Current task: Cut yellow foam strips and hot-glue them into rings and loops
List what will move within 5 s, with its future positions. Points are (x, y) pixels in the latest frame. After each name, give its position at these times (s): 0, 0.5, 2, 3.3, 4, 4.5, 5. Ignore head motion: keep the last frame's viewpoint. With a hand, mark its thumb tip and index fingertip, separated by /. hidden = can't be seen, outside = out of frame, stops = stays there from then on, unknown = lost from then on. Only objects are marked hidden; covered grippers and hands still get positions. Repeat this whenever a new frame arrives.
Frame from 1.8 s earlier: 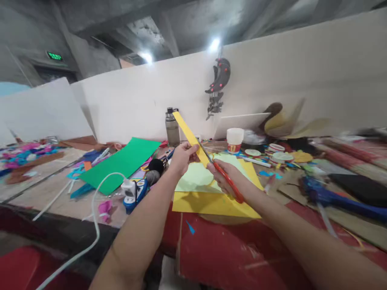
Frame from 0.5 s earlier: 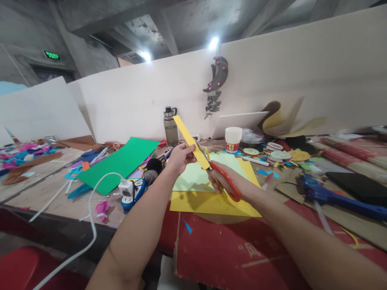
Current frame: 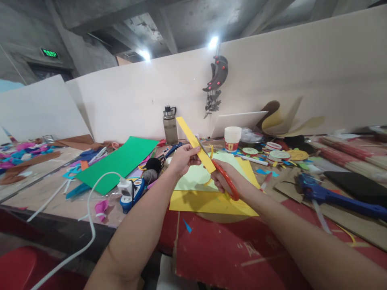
yellow foam strip: (195, 143) (194, 148) (205, 160) (209, 172) (215, 181) (222, 193) (224, 201)
left hand: (203, 147)/(199, 150) (194, 140)/(191, 146) (203, 146)/(197, 152) (197, 141)/(196, 150) (201, 143)/(199, 151) (205, 147)/(201, 152) (209, 149)/(206, 156)
right hand: (210, 164)/(211, 169) (208, 175)/(207, 172) (207, 165)/(207, 170) (209, 169)/(207, 172) (209, 167)/(206, 169) (207, 162)/(206, 167) (208, 163)/(205, 166)

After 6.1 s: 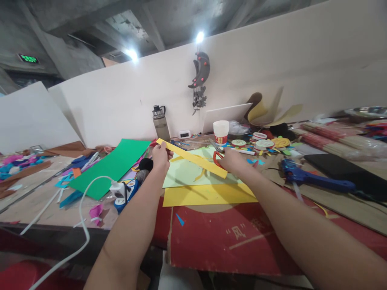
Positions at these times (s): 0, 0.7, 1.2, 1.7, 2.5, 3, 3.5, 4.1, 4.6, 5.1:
yellow foam strip: (192, 158) (191, 139) (189, 143) (172, 143) (165, 132) (165, 132) (165, 133) (171, 134) (175, 139) (175, 138)
red-handled scissors: (218, 156) (234, 135) (233, 141) (221, 147) (204, 164) stops
left hand: (166, 141)/(165, 145) (163, 142)/(164, 144) (185, 141)/(183, 139) (193, 144)/(191, 143) (175, 136)/(173, 137) (175, 137)/(173, 138) (176, 137)/(175, 137) (181, 139)/(180, 139) (178, 141)/(177, 142) (181, 140)/(177, 143)
right hand: (219, 161)/(221, 155) (217, 137)/(227, 131) (216, 140)/(228, 139) (206, 148)/(215, 144) (191, 164)/(199, 168) (190, 165)/(198, 169) (190, 163)/(197, 170) (190, 162)/(200, 170) (190, 167)/(197, 169) (194, 165)/(197, 169)

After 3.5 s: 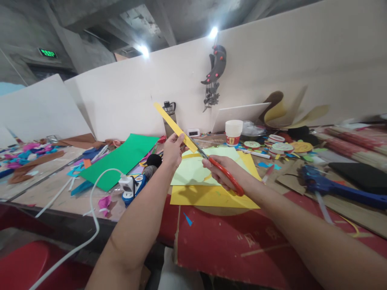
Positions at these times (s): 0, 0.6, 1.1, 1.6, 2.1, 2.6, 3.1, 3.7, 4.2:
yellow foam strip: (176, 128) (182, 129) (185, 135) (186, 134) (190, 136) (190, 138) (193, 141) (192, 141) (196, 145)
left hand: (187, 133)/(185, 134) (192, 136)/(191, 135) (189, 137)/(187, 139) (192, 137)/(187, 140) (197, 140)/(191, 142) (195, 138)/(191, 141) (197, 139)/(192, 143) (193, 136)/(190, 141) (198, 140)/(193, 143)
right hand: (201, 161)/(208, 169) (202, 160)/(211, 169) (200, 166)/(207, 168) (205, 164)/(207, 168) (206, 166)/(208, 167) (205, 165)/(205, 167) (208, 170)/(207, 167) (208, 162)/(210, 168) (212, 173)/(209, 168)

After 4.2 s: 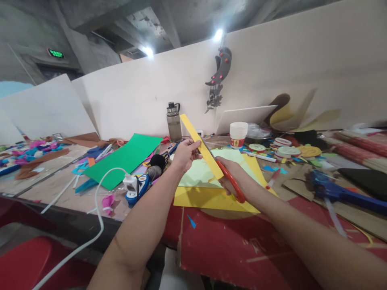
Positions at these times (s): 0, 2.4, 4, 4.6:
yellow foam strip: (201, 146) (207, 160) (212, 166) (214, 167)
right hand: (217, 175)/(214, 170) (213, 165)/(209, 169) unknown

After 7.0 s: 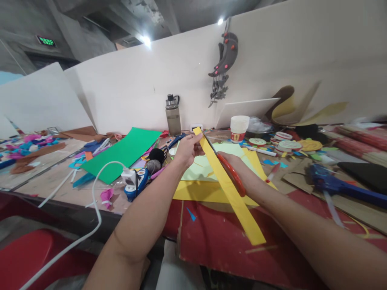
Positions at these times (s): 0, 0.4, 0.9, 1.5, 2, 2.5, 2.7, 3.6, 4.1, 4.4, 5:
yellow foam strip: (224, 180) (227, 188) (227, 191) (238, 118) (251, 123) (223, 131) (190, 119) (179, 120) (180, 124) (182, 130) (201, 135)
red-handled scissors: (225, 164) (224, 164) (230, 156) (238, 145) (271, 131) (252, 130) (233, 141) (223, 156) (222, 155) (225, 149) (232, 144)
left hand: (205, 134)/(201, 139) (208, 136)/(203, 141) (210, 137)/(205, 141) (186, 130)/(187, 130) (221, 156)/(214, 156) (223, 152)/(216, 155) (202, 131)/(197, 135) (192, 128)/(188, 132) (192, 129)/(189, 133) (190, 133)/(190, 134) (206, 137)/(207, 139)

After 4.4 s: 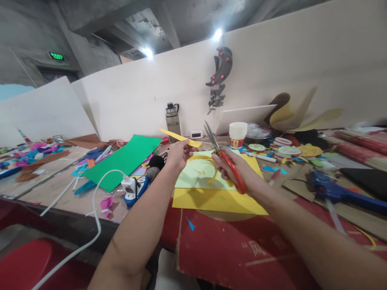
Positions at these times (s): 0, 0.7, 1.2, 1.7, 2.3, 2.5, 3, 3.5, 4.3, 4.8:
yellow foam strip: (181, 138) (199, 143) (199, 142) (196, 139) (203, 147) (203, 147) (205, 150) (210, 150) (185, 131) (175, 124)
red-handled scissors: (223, 156) (229, 152) (232, 152) (229, 152) (231, 152) (231, 151) (236, 149) (241, 146) (232, 152) (220, 166)
left hand: (189, 140)/(189, 141) (205, 145)/(205, 147) (206, 146)/(208, 148) (207, 145)/(207, 145) (208, 148)/(207, 149) (209, 149)/(208, 149) (210, 151)/(210, 150) (210, 145)/(208, 156) (201, 141)/(198, 141) (191, 137)/(188, 136)
right hand: (210, 159)/(215, 158) (213, 153)/(220, 149) (217, 156)/(222, 158) (214, 155)/(222, 155) (215, 152)/(221, 146) (216, 152)/(222, 145) (219, 151)/(225, 142) (225, 149)/(230, 147) (216, 152)/(221, 144) (210, 168)/(217, 170)

